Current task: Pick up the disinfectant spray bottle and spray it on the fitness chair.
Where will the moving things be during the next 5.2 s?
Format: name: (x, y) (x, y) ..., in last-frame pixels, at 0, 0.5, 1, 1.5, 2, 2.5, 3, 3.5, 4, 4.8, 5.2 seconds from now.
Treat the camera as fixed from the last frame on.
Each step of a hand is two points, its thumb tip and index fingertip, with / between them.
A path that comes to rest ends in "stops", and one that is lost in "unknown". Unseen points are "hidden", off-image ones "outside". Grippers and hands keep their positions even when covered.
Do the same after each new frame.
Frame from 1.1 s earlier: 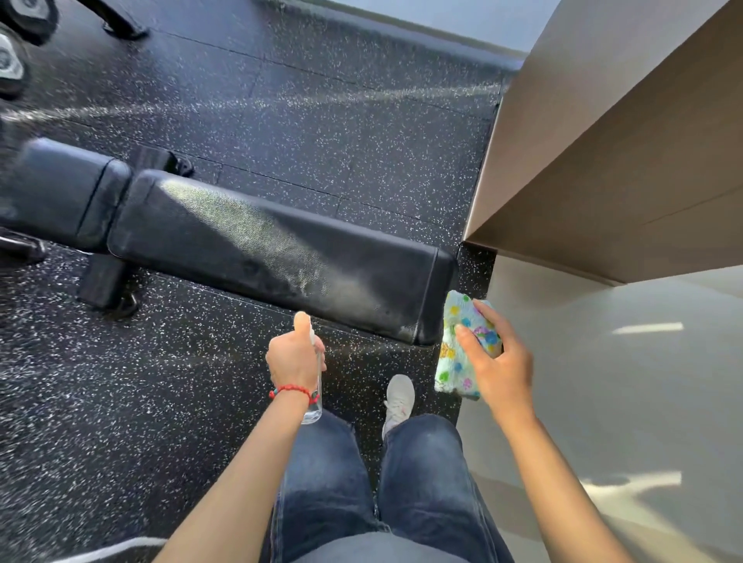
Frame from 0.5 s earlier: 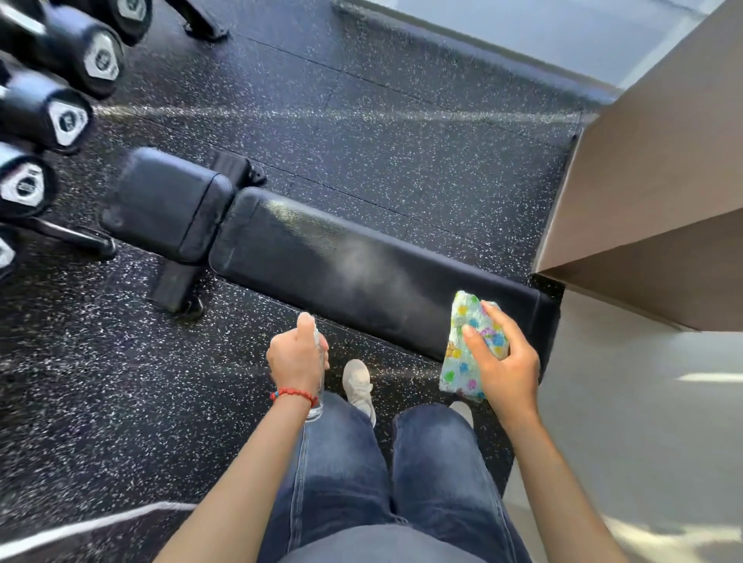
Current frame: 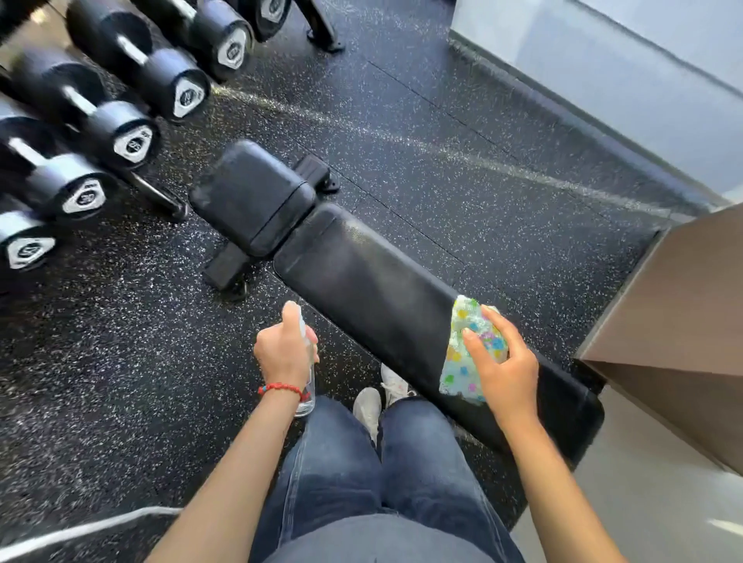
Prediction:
small clear spray bottle: (306, 369) (265, 318) (143, 245) (48, 219) outside outside outside outside outside outside outside
folded cloth with colorful dots: (469, 348) (401, 260) (272, 197) (157, 166) (89, 175) outside outside outside outside outside outside
left hand: (293, 303)/(319, 339) (231, 258)/(273, 287) (115, 198)/(151, 219) (13, 172)/(69, 202) outside/(17, 253) outside outside outside outside outside outside
right hand: (464, 332)/(478, 308) (391, 248)/(397, 220) (264, 188)/(268, 161) (148, 159)/(145, 129) (74, 172)/(61, 148) outside outside outside outside outside outside

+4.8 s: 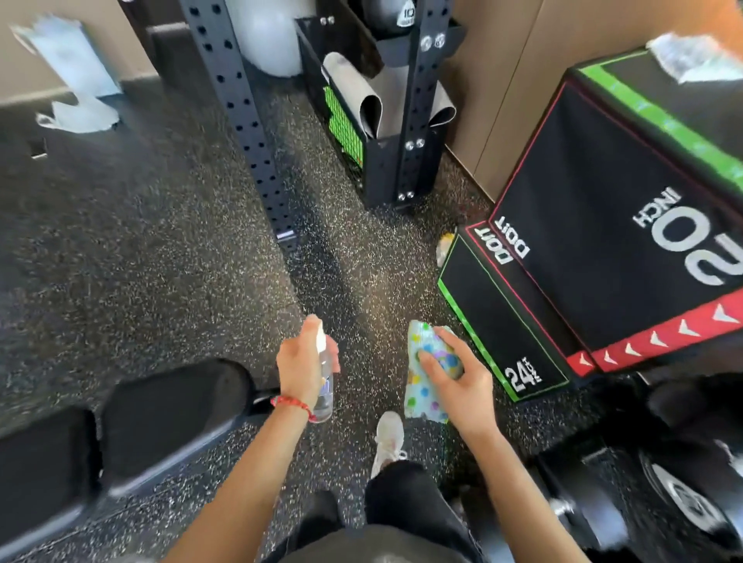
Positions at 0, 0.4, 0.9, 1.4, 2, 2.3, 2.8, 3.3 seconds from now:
small clear spray bottle: (324, 375) (377, 242) (436, 132) (552, 92) (663, 35) (669, 36) (668, 39) (660, 40)
folded cloth with colorful dots: (431, 370) (465, 244) (501, 157) (601, 141) (690, 101) (685, 109) (681, 117) (682, 111)
left hand: (315, 314)/(338, 359) (373, 194)/(390, 235) (447, 91)/(451, 128) (579, 56)/(567, 91) outside/(683, 31) outside/(687, 35) (693, 5)/(677, 46) (685, 4)/(676, 42)
right hand: (423, 355)/(432, 330) (458, 233)/(469, 212) (500, 151)/(518, 133) (607, 132)/(632, 122) (699, 86)/(722, 81) (692, 94)/(716, 95) (687, 102)/(715, 104) (683, 101)/(718, 99)

